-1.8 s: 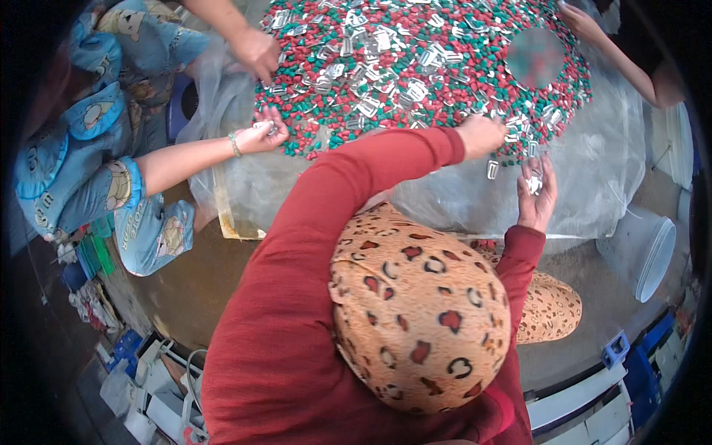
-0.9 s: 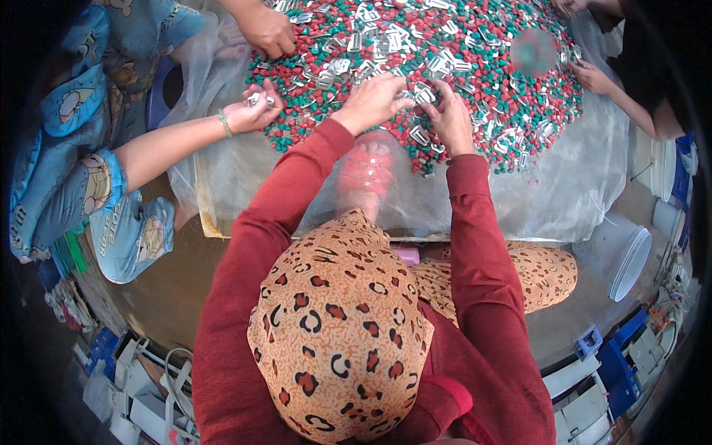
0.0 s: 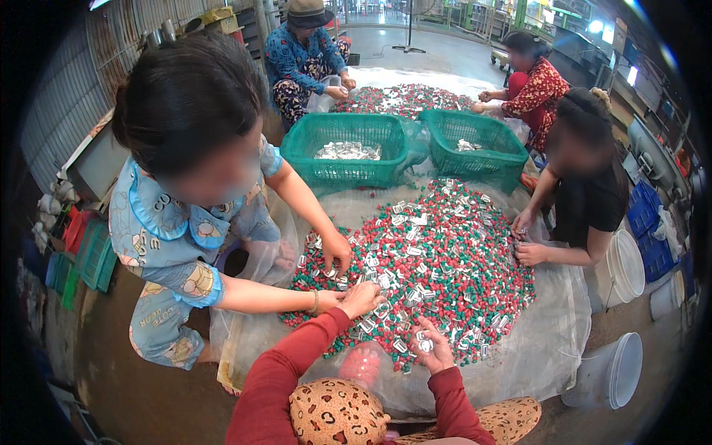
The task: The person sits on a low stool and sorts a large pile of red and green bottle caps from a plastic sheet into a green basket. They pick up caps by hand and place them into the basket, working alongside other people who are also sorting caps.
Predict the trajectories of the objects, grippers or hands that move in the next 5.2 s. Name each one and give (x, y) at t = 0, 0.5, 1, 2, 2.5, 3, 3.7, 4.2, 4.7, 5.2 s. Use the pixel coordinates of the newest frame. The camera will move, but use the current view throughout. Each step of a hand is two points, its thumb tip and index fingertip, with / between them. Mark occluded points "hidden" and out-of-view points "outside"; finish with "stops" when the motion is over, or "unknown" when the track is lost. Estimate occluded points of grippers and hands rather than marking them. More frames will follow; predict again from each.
handful of silver metal buckles: (424, 342) (408, 351) (422, 353) (441, 352) (411, 350) (428, 358) (420, 353) (411, 359) stops
silver metal buckle: hidden hidden hidden hidden hidden (377, 315) (346, 300) hidden hidden hidden
left hand: (381, 297)/(373, 297) (420, 325)/(422, 316) (359, 330)/(370, 308) (366, 317)/(368, 315) (361, 326)/(358, 315) (377, 323)/(377, 312) (342, 286)/(354, 295) (375, 324)/(372, 313) (376, 324)/(378, 319) (381, 323)/(375, 316)
right hand: (428, 329)/(420, 322) (431, 330)/(405, 328) (442, 332)/(420, 335) (446, 339)/(437, 329) (415, 336)/(406, 334) (431, 343)/(426, 346) (427, 339)/(416, 330) (415, 343)/(407, 342) (416, 345)/(408, 345) (419, 342)/(406, 338)

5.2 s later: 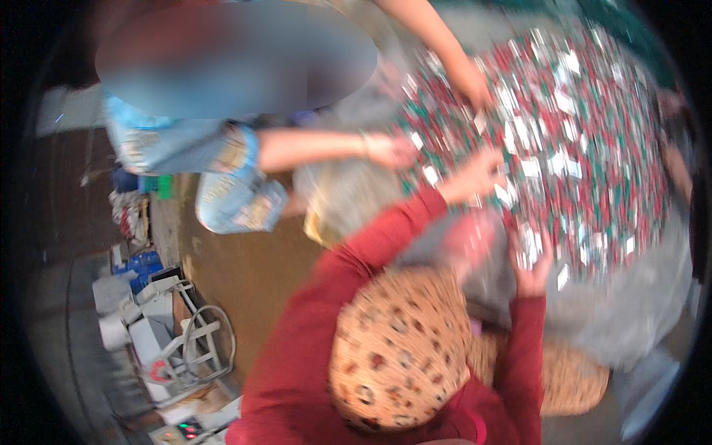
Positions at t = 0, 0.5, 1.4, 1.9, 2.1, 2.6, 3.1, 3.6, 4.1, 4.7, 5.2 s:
handful of silver metal buckles: (528, 247) (532, 250) (533, 257) (529, 257) (516, 245) (507, 226) (482, 231) (493, 228) (545, 265) (554, 264) (522, 250)
silver metal buckle: hidden hidden hidden (472, 155) (486, 170) (507, 185) (490, 200) hidden hidden hidden hidden
left hand: (503, 189)/(496, 176) (503, 193)/(509, 182) (462, 147)/(462, 153) (469, 159)/(465, 160) (484, 173)/(482, 175) (503, 190)/(512, 180) (486, 196)/(498, 192) (484, 189)/(487, 179) (456, 155)/(461, 164) (494, 198)/(503, 177) (514, 230)/(515, 217)
right hand: (540, 230)/(527, 218) (548, 234)/(540, 227) (553, 245)/(539, 245) (536, 245)/(532, 241) (521, 230)/(514, 217) (512, 200)/(503, 194) (495, 207)/(487, 204) (511, 214)/(505, 209) (566, 260)/(552, 259) (576, 256)/(562, 238) (542, 236)/(528, 221)

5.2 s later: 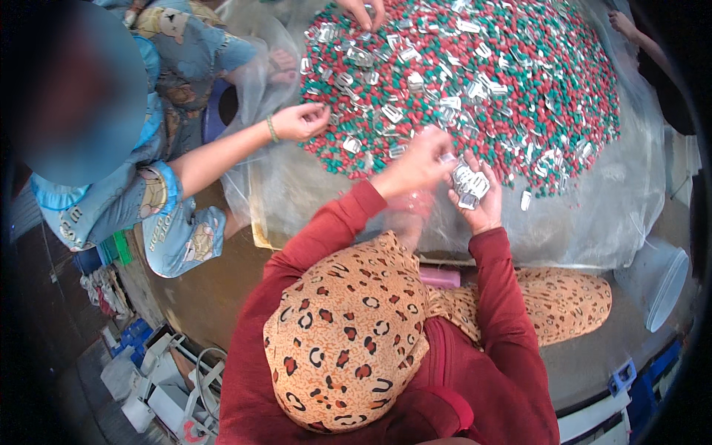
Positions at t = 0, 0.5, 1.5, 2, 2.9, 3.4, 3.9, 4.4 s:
handful of silver metal buckles: (469, 184) (491, 163) (523, 173) (487, 178) (492, 172) (499, 176) stops
small bunch of silver buckles: hidden hidden hidden hidden hidden (410, 98) (449, 107) (416, 96)
left hand: (452, 165)/(449, 152) (418, 93)/(423, 83) (467, 125)/(478, 118) (459, 130)/(464, 121) (424, 107)/(427, 98) (403, 100)/(411, 94) (448, 122)/(449, 110) (428, 75)/(443, 78)
right hand: (486, 163)/(465, 153) (508, 145)/(499, 151) (543, 165)/(537, 150) (507, 160)/(496, 157) (510, 157)/(501, 150) (517, 165)/(511, 162) stops

